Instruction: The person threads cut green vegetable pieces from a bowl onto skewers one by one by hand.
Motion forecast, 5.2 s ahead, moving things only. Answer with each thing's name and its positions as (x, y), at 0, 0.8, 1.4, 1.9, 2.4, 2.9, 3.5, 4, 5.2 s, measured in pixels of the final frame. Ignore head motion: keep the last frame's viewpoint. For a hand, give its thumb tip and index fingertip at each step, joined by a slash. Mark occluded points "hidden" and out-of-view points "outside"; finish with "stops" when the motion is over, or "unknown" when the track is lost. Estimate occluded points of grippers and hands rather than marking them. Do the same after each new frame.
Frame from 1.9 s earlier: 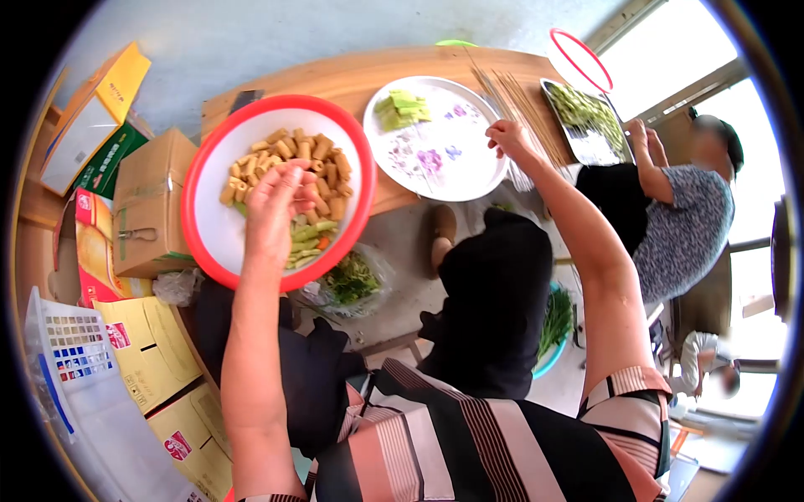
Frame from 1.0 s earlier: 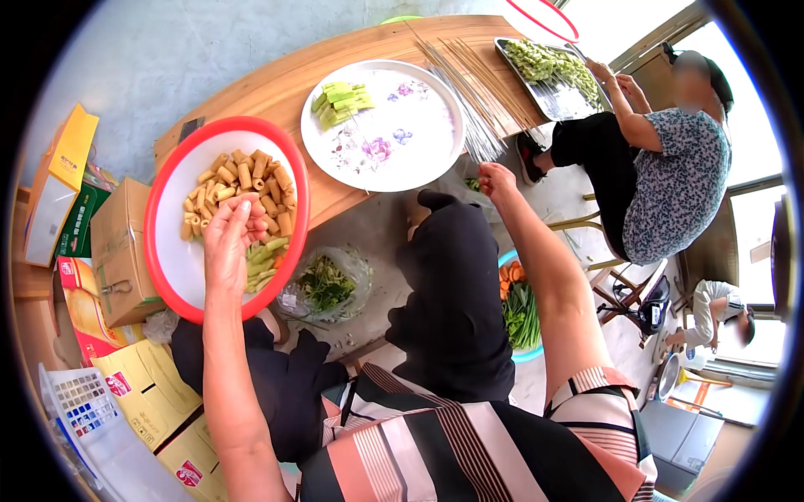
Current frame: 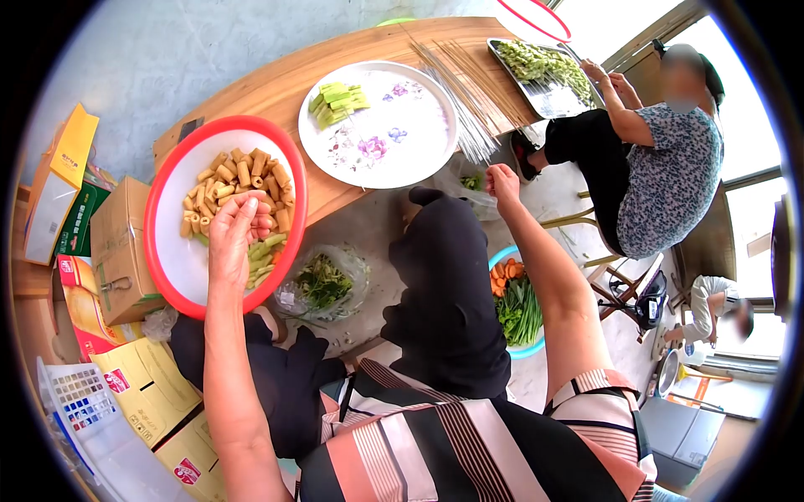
thin metal skewer: (479, 156) (340, 238) (239, 237) (305, 209) (312, 228) (328, 248) (288, 237) (287, 237) (295, 241)
short green vegetable piece: hidden hidden hidden hidden hidden (228, 199) (210, 196) (209, 196) (218, 202)
right hand: (490, 167)/(488, 171) (368, 254)/(372, 267) (245, 209)/(245, 217) (293, 143)/(281, 153) (285, 164)/(276, 177) (265, 199)/(262, 213) (252, 226)/(247, 236) stops

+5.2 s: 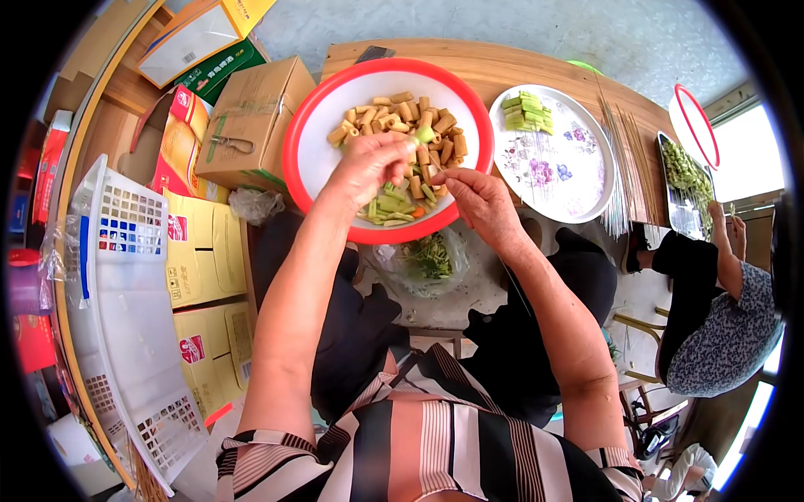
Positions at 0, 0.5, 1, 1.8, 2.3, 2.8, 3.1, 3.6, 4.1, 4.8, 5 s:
thin metal skewer: (477, 213) (479, 211) (486, 218) (498, 219) (493, 223) (477, 218) stops
short green vegetable piece: (423, 134) (450, 142) (458, 145) (473, 150) (468, 153) (448, 166) (446, 166) stops
short green vegetable piece: hidden (432, 148) (444, 152) (456, 158) (449, 162) (432, 177) stops
green vegetable piece: hidden hidden hidden hidden (412, 180) (406, 123) (413, 124) (405, 125) stops
left hand: (414, 146)/(423, 151) (437, 153)/(442, 152) (441, 151)/(450, 153) (381, 207)/(388, 200) (395, 188)/(398, 185) (399, 136)/(400, 129) (396, 135)/(395, 128) (392, 133)/(393, 124) (391, 131)/(388, 123) stops
right hand: (449, 182)/(439, 186) (451, 166)/(440, 172) (459, 164)/(448, 172) (472, 168)/(460, 177) (468, 174)/(458, 183) (449, 182)/(442, 192) stops

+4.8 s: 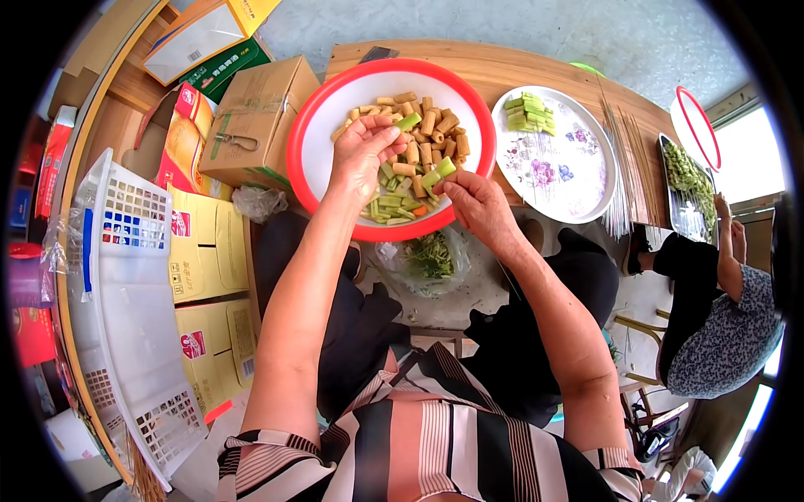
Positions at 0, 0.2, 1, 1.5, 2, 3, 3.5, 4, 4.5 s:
thin metal skewer: (475, 217) (474, 218) (472, 214) (473, 210) (481, 206) (495, 211) (487, 210) (477, 216) (472, 216)
short green vegetable piece: (446, 167) (445, 167) (443, 160) (446, 153) (459, 147) (475, 152) (466, 155) (454, 162) (446, 164)
short green vegetable piece: (431, 178) (430, 179) (428, 170) (429, 163) (443, 156) (458, 161) (449, 163) (438, 173) (431, 174)
green vegetable piece: (408, 122) (409, 122) (425, 135) (435, 143) (447, 140) (463, 145) (452, 147) (439, 157) (432, 158)
left hand: (394, 128)/(388, 123) (395, 128)/(386, 123) (411, 141)/(401, 130) (420, 141)/(416, 129) (395, 136)/(398, 134) (385, 191)/(391, 176) (399, 196)/(399, 189) (406, 140)/(414, 135) (400, 133)/(402, 126)
right hand: (448, 188)/(441, 196) (448, 187)/(440, 196) (444, 180)/(437, 188) (446, 172)/(437, 182) (460, 166)/(449, 175) (477, 172)/(465, 181) (467, 175)/(457, 183) (456, 183)/(448, 192) (449, 184)/(442, 193)

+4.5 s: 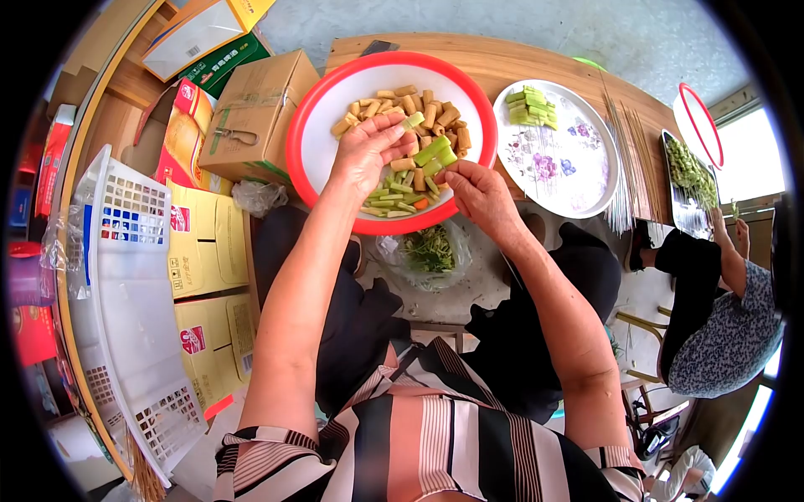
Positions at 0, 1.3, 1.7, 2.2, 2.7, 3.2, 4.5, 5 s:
thin metal skewer: (472, 210) (472, 211) (471, 212) (474, 202) (465, 189) (478, 183) (471, 206) (471, 205)
short green vegetable piece: (446, 157) (447, 159) (447, 158) (452, 149) (446, 142) (464, 140) (451, 163) (450, 163)
short green vegetable piece: (431, 167) (432, 170) (432, 169) (434, 158) (430, 151) (447, 148) (437, 173) (436, 173)
green vegetable piece: (432, 151) (433, 153) (433, 152) (439, 140) (433, 134) (450, 132) (437, 156) (436, 157)
pale green vegetable piece: (411, 122) (409, 119) (416, 123) (433, 129) (426, 123) (442, 122) (428, 147) (427, 148)
left hand: (399, 126)/(402, 118) (398, 125)/(394, 120) (407, 129)/(403, 124) (422, 136)/(419, 130) (417, 132)/(412, 125) (399, 125)/(400, 123) (392, 123)/(395, 123) unknown
right hand: (450, 177)/(442, 186) (450, 178)/(442, 187) (449, 177)/(440, 186) (452, 167)/(442, 176) (452, 168)/(442, 176) (463, 157)/(451, 165) (455, 178)/(444, 189) (454, 181)/(444, 192)

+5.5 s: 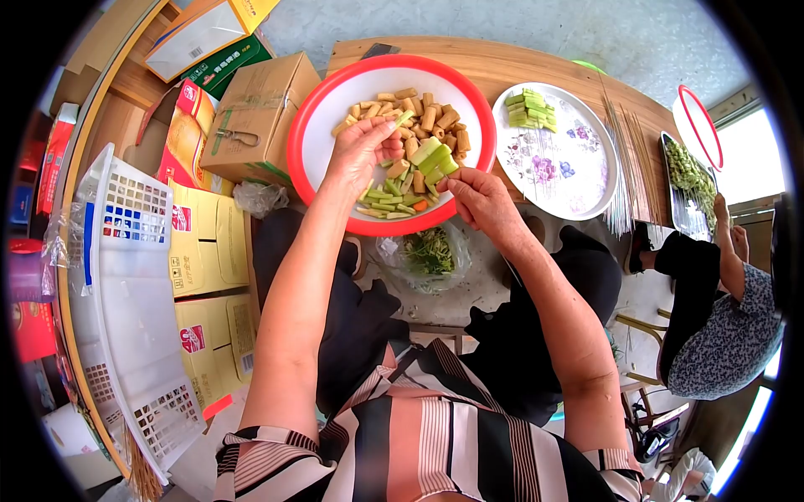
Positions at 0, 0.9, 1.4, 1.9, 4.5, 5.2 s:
pale green vegetable piece: (426, 151) (425, 152) (425, 143) (436, 138) hidden (419, 151)
thin green vegetable piece: (403, 118) (406, 123) (422, 133) (430, 130) hidden (413, 142)
left hand: (390, 124)/(394, 123) (393, 128)/(397, 127) (409, 136)/(415, 134) (386, 171)/(387, 168) (389, 130)/(384, 125) (399, 136)/(397, 131)

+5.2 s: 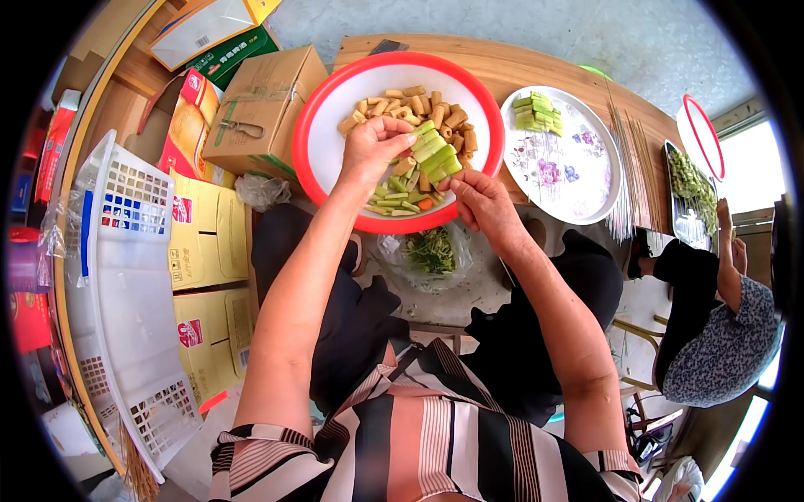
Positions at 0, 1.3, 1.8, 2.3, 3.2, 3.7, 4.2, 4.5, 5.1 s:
thin metal skewer: (469, 202) (474, 183) (480, 186) (477, 186) (470, 191) stops
short green vegetable piece: (451, 166) (463, 148) (469, 151) (465, 153) (457, 160) stops
short green vegetable piece: (436, 176) (447, 157) (453, 160) (450, 163) (441, 171) stops
green vegetable piece: (437, 159) (449, 142) (456, 144) (452, 146) (441, 154) stops
pale green vegetable piece: (430, 149) (440, 132) (447, 134) (442, 137) (431, 146) stops
thin green vegetable piece: (425, 141) (436, 122) (442, 124) (436, 128) (425, 137) stops
thin green vegetable piece: (422, 129) (431, 114) (438, 116) (432, 119) (420, 130) stops
left hand: (410, 133)/(408, 128) (401, 183)/(400, 180) (394, 188)/(396, 185) (415, 200)/(415, 196) (397, 124)/(401, 120) (390, 120)/(390, 115) (391, 125)/(389, 116) stops
right hand: (454, 181)/(441, 192) (471, 173)/(459, 179) (477, 178)/(467, 185) (472, 179)/(463, 185) (467, 184)/(457, 190) (464, 187)/(455, 193) stops

